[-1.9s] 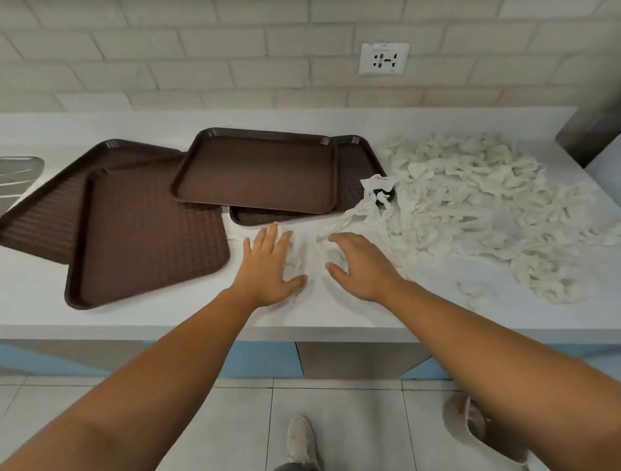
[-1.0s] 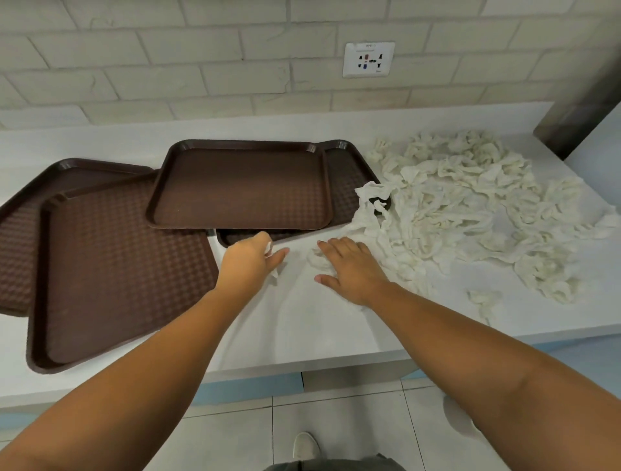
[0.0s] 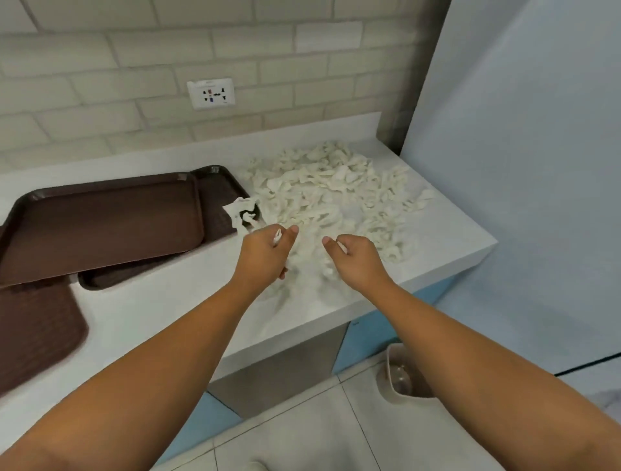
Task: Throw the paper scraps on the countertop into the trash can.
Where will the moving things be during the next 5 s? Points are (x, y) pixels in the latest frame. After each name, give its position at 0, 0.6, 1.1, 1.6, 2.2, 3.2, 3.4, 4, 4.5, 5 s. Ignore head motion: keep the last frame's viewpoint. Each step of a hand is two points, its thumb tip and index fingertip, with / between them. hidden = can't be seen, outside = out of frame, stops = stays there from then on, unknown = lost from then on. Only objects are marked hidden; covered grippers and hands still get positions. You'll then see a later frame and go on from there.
white paper scrap: (278, 236) (483, 323) (433, 350) (416, 368) (420, 375) hidden hidden hidden hidden hidden
white paper scrap: (342, 247) (523, 353) hidden hidden (438, 383) hidden hidden hidden hidden hidden
small white paper scrap: (341, 278) (341, 278) (341, 278) (341, 278) (341, 278) (341, 278) (341, 278) (341, 278) (335, 270) (330, 262)
left hand: (295, 225)/(285, 249) (493, 308)/(474, 334) (430, 357)/(430, 352) (414, 365)/(412, 359) (412, 367)/(411, 355) (406, 355)/(402, 346) (434, 345)/(430, 335) (474, 287)/(467, 267) (355, 288)/(351, 266) (319, 265)/(327, 255)
right hand: (327, 238)/(350, 259) (527, 336)/(531, 354) (476, 379)/(480, 396) (449, 387)/(449, 399) (444, 380)/(435, 377) (429, 373)/(430, 358) (452, 356)/(450, 343) (503, 291)/(496, 270) (406, 286)/(398, 265) (362, 271)/(355, 256)

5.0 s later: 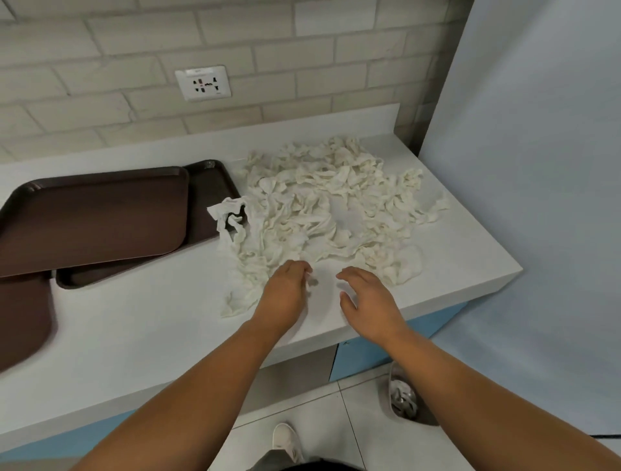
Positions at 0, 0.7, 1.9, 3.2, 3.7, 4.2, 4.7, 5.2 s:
small white paper scrap: (310, 280) hidden (457, 359) (425, 399) hidden hidden hidden hidden
white paper scrap: hidden (265, 270) (523, 396) hidden (425, 391) hidden hidden hidden
left hand: (297, 283)/(307, 271) (195, 250)/(186, 276) (480, 352)/(457, 364) (416, 389)/(415, 380) (390, 383)/(389, 379) (400, 379)/(398, 374) (475, 355)/(473, 340) (479, 314)/(475, 293)
right hand: (343, 294)/(339, 275) (274, 280)/(261, 274) (523, 378)/(531, 391) (448, 418)/(441, 414) (423, 392)/(425, 382) (428, 397)/(431, 388) (499, 380)/(502, 361) (514, 337)/(513, 313)

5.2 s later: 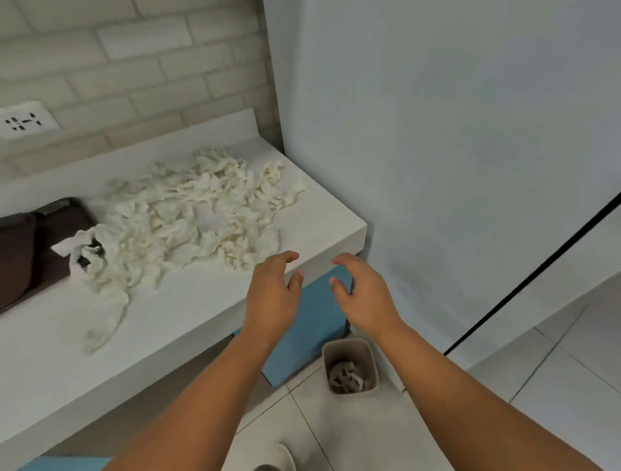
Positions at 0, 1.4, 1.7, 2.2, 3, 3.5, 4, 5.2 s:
twisted white paper strip: (238, 252) (250, 260) (250, 236) (219, 169) (350, 311) (357, 336) (350, 366) hidden
white paper scrap: (268, 241) (291, 218) (300, 217) (305, 212) hidden hidden (379, 377) (342, 370)
left hand: (298, 269)/(295, 252) (258, 231)/(255, 219) (245, 217)/(252, 213) (206, 141)/(218, 148) (361, 250)/(339, 271) (351, 344)/(362, 332) (350, 362)/(351, 358) (326, 371)/(322, 366)
right hand: (334, 280)/(332, 260) (284, 210)/(295, 215) (299, 220)/(300, 216) (290, 197)/(307, 224) (407, 283)/(421, 314) (402, 345)/(403, 362) (376, 376)/(375, 373) (344, 369)/(353, 361)

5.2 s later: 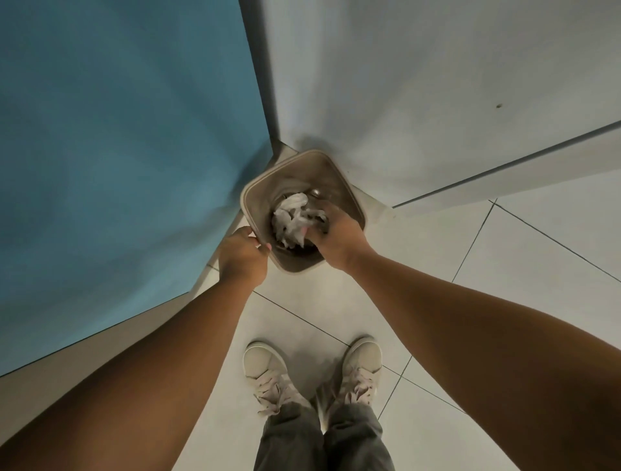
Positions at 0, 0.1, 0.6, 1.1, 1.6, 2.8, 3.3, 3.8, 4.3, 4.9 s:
left hand: (268, 242)/(256, 234) (268, 244)/(254, 231) (256, 170)/(166, 42) unknown
right hand: (302, 227)/(314, 202) (306, 233)/(314, 206) (379, 185)/(401, 59) unknown

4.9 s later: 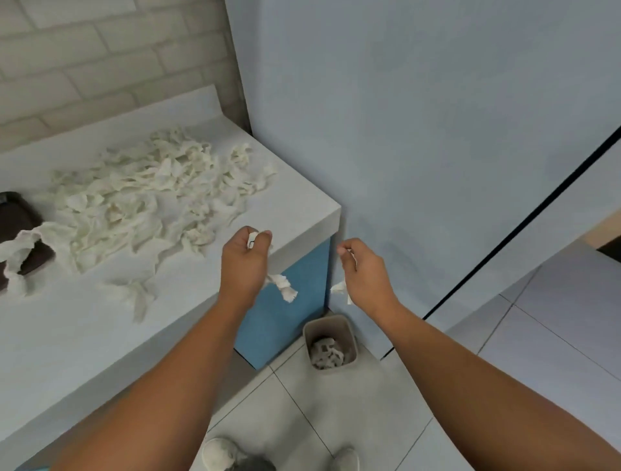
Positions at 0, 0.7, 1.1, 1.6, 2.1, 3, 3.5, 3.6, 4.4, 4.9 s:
long white paper strip: (278, 282) (328, 319) (324, 336) hidden hidden hidden hidden hidden hidden hidden
white paper scrap: (343, 285) (370, 326) (354, 345) (346, 345) (334, 343) hidden hidden hidden hidden hidden
white paper scrap: (134, 294) (134, 294) (134, 294) (134, 294) (134, 294) (134, 294) (134, 294) (134, 294) (118, 284) (42, 259)
crumpled white paper scrap: (197, 239) (197, 239) (197, 239) (197, 239) (197, 239) (197, 239) (197, 239) (197, 239) (197, 239) (152, 252)
left hand: (268, 234)/(261, 252) (325, 321)/(328, 312) (326, 339)/(325, 332) (318, 347)/(317, 341) (311, 353)/(306, 349) (323, 306)/(321, 297) (251, 284)/(246, 263) (232, 284)/(225, 264) (130, 292)/(127, 275) (68, 256)/(73, 255)
right hand: (344, 249)/(339, 251) (363, 323)/(362, 323) (354, 337)/(349, 342) (352, 351)/(347, 344) (336, 341)/(335, 333) (354, 318)/(354, 309) (294, 283)/(292, 260) (281, 282)/(278, 258) (156, 272)/(150, 256) (120, 262)/(116, 238)

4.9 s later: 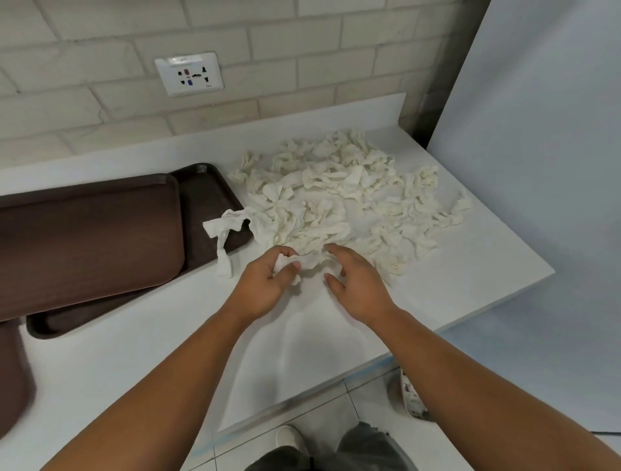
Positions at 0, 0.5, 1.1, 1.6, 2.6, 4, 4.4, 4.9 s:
white paper scrap: (289, 263) (255, 248) (312, 240) (441, 280) hidden hidden hidden hidden
crumpled white paper scrap: (333, 262) (350, 236) (392, 251) (471, 267) (528, 423) (440, 406) (430, 388) hidden
left hand: (297, 260)/(300, 259) (276, 234)/(267, 253) (315, 230)/(318, 235) (423, 252)/(421, 270) (495, 378)/(494, 403) (418, 383)/(416, 378) (407, 389)/(400, 375) (423, 386)/(417, 376)
right hand: (327, 275)/(326, 246) (337, 226)/(348, 234) (415, 225)/(410, 211) (487, 266)/(504, 265) (555, 388)/(554, 409) (451, 402)/(444, 395) (431, 390)/(437, 378) (453, 407)/(454, 392)

